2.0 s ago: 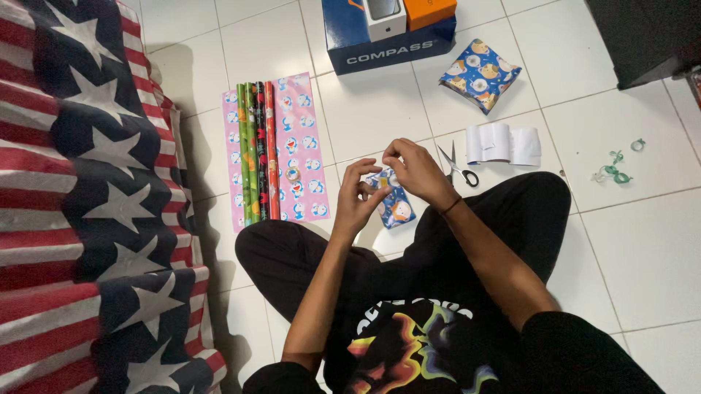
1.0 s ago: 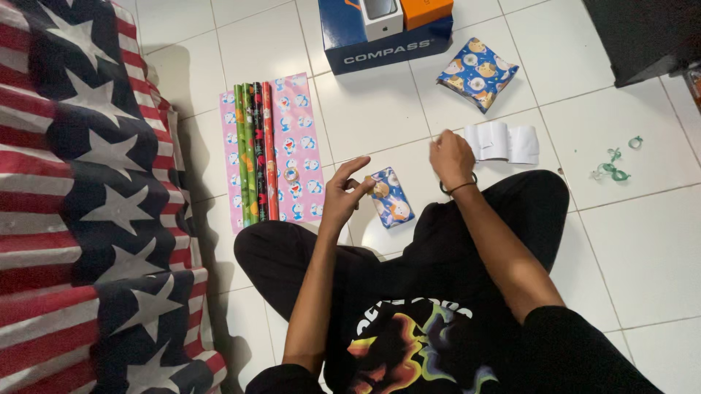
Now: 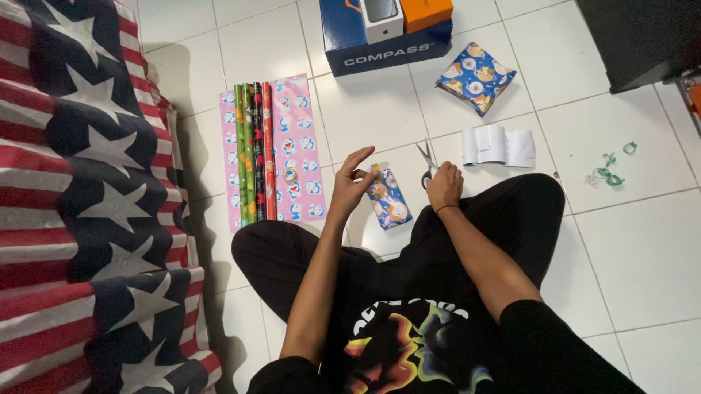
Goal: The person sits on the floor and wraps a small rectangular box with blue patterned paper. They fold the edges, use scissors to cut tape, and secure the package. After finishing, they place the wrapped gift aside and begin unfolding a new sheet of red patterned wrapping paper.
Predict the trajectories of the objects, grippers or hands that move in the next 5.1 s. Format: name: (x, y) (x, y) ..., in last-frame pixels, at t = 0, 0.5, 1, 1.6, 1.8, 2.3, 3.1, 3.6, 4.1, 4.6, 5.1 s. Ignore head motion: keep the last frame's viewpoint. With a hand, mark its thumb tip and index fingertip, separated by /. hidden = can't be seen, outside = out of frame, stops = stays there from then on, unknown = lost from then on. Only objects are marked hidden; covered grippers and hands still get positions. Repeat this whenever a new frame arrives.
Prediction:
black-handled scissors: (430, 167) (427, 168) (430, 180) (417, 180) (418, 181) (423, 173) (430, 172) stops
small clear tape roll: (376, 173) (373, 174) (371, 181) (374, 187) (376, 188) (369, 187) (373, 193) (372, 198) hidden hidden hidden
left hand: (378, 173)/(373, 149) (375, 175)/(372, 149) (372, 186)/(371, 158) (375, 190)/(376, 163) (377, 189)/(378, 163) (370, 189)/(364, 154) (373, 194)/(352, 145) (375, 198)/(359, 149) (362, 200)/(356, 159) (353, 195)/(354, 178) (373, 198)/(373, 176)
right hand: (429, 180)/(445, 168) (427, 178)/(436, 185) (445, 197)/(444, 195) (430, 191)/(429, 191) (431, 192)/(430, 191) (432, 189)/(435, 189) (424, 172)/(424, 172) (381, 170)/(377, 173) (381, 177)/(381, 178) (389, 183)/(389, 185) (388, 193)/(389, 196)

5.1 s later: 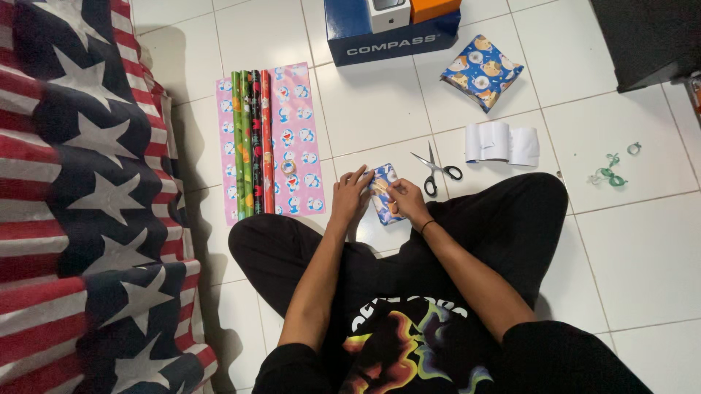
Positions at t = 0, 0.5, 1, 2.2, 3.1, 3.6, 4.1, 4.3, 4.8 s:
left hand: (372, 193)/(373, 171) (374, 191)/(372, 169) (373, 191)/(374, 166) (374, 192)/(378, 172) (373, 181)/(369, 167) (365, 176)/(366, 170) (366, 178)/(360, 176) (356, 173)/(355, 173) (366, 179)/(362, 176)
right hand: (388, 189)/(388, 191) (378, 180)/(379, 183) (379, 180)/(380, 184) (379, 180)/(383, 186) (376, 203)/(384, 171) (372, 219)/(379, 176) (374, 218)/(379, 176) (376, 212)/(379, 172) (381, 208)/(395, 164)

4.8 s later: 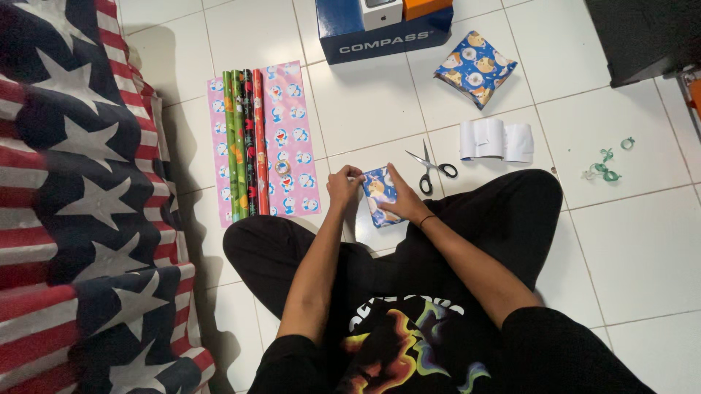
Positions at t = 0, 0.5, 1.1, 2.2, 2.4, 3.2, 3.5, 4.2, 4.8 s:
small box wrapped in blue patterned paper: (382, 197) (382, 196) (380, 192) (372, 164) (375, 165) (377, 163) (380, 165) (374, 166) (375, 175)
left hand: (364, 177)/(360, 174) (367, 181)/(363, 175) (370, 189)/(355, 183) (325, 171)/(346, 162) (338, 167)/(352, 163) (333, 157)/(357, 151) (340, 158)/(340, 139) (330, 165)/(345, 168) (347, 173)/(345, 163)
right hand: (379, 206)/(392, 162) (386, 182)/(390, 166) (398, 184)/(402, 178) (408, 157)/(396, 148) (405, 157)/(394, 153) (405, 155)/(392, 160) (401, 157)/(398, 163) (396, 168)/(392, 166) (397, 166)/(401, 183)

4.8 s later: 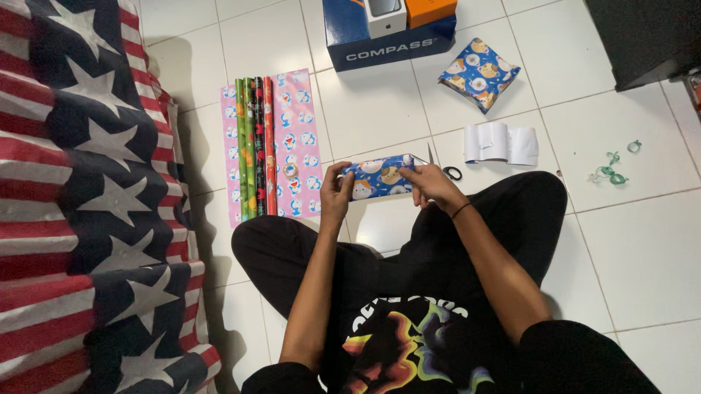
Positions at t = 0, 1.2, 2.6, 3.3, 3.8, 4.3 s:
small box wrapped in blue patterned paper: (379, 177) (393, 195) (482, 110) (478, 70) (477, 66) (477, 63)
left hand: (352, 175)/(350, 166) (387, 182)/(390, 170) (417, 148)/(404, 137) (410, 204)/(390, 171) stops
right hand: (401, 168)/(405, 186) (393, 154)/(387, 141) (468, 138)/(493, 99) (478, 98)/(502, 62) (475, 101)/(497, 54) (476, 105)/(496, 54)

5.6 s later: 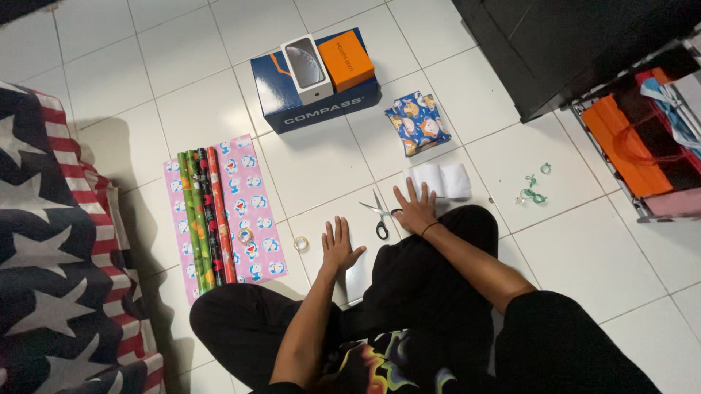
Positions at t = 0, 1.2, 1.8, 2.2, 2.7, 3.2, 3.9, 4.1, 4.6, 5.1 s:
black-handled scissors: (382, 214) (385, 208) (414, 199) (398, 198) stops
small clear tape roll: (301, 243) (324, 239) (348, 215) stops
red patterned wrapping paper roll: (221, 216) (221, 216) (221, 216) (217, 204) (209, 199) (214, 193) (220, 196) (218, 196) (214, 197) (260, 172)
pink cartoon wrapping paper sheet: (232, 214) (232, 214) (232, 214) (232, 214) (232, 214) (229, 202) (236, 198) (235, 198) (234, 200) (224, 205)
left hand: (366, 247)/(342, 217) (329, 249)/(320, 231) (308, 242)/(302, 233) (248, 247)/(232, 241) (248, 245)/(228, 223) (262, 245)/(249, 222) (245, 245)/(247, 221) (244, 245)/(242, 223) (234, 235)/(220, 222) (300, 244)/(283, 224)
right hand: (396, 213)/(399, 185) (383, 231)/(380, 212) (387, 216)/(392, 196) (345, 247)/(331, 224) (339, 235)/(333, 210) (286, 269)/(267, 251) (305, 261)/(290, 242) (305, 261)/(289, 241) (290, 248)/(284, 227) (273, 202)/(278, 199)

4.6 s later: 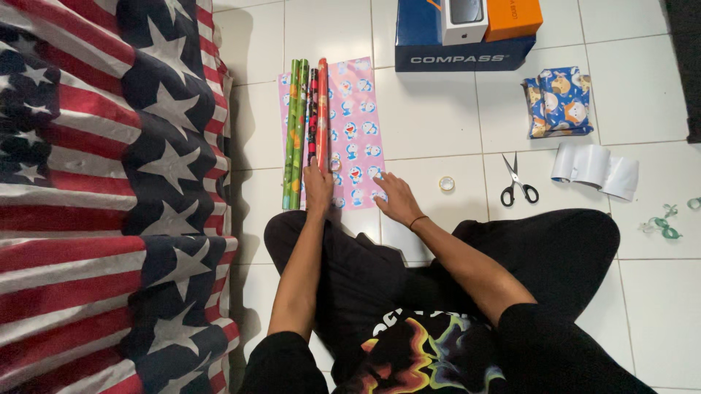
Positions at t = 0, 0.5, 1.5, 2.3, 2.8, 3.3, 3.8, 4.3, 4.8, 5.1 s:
red patterned wrapping paper roll: (323, 127) (398, 110) (437, 147) (430, 182) (425, 183) (419, 187) (417, 186) (410, 179) (415, 184) (417, 185)
pink cartoon wrapping paper sheet: (336, 136) (335, 138) (319, 136) (323, 141) stops
left hand: (324, 171)/(313, 155) (405, 199)/(396, 174) (358, 189)/(344, 176) (410, 165)/(395, 154) (411, 162)/(395, 158) (402, 160)/(381, 161) (392, 155)/(370, 157) (384, 152)/(364, 148) (369, 151)/(358, 152) (376, 154)/(360, 155)
right hand: (376, 199)/(376, 177) (387, 148)/(387, 146) (447, 159)/(438, 165) (442, 178)/(432, 184) (444, 179)/(435, 187) (447, 180)/(437, 189) (462, 178)/(459, 176) (463, 179)/(463, 183) (477, 177)/(475, 177) (476, 174)/(474, 176)

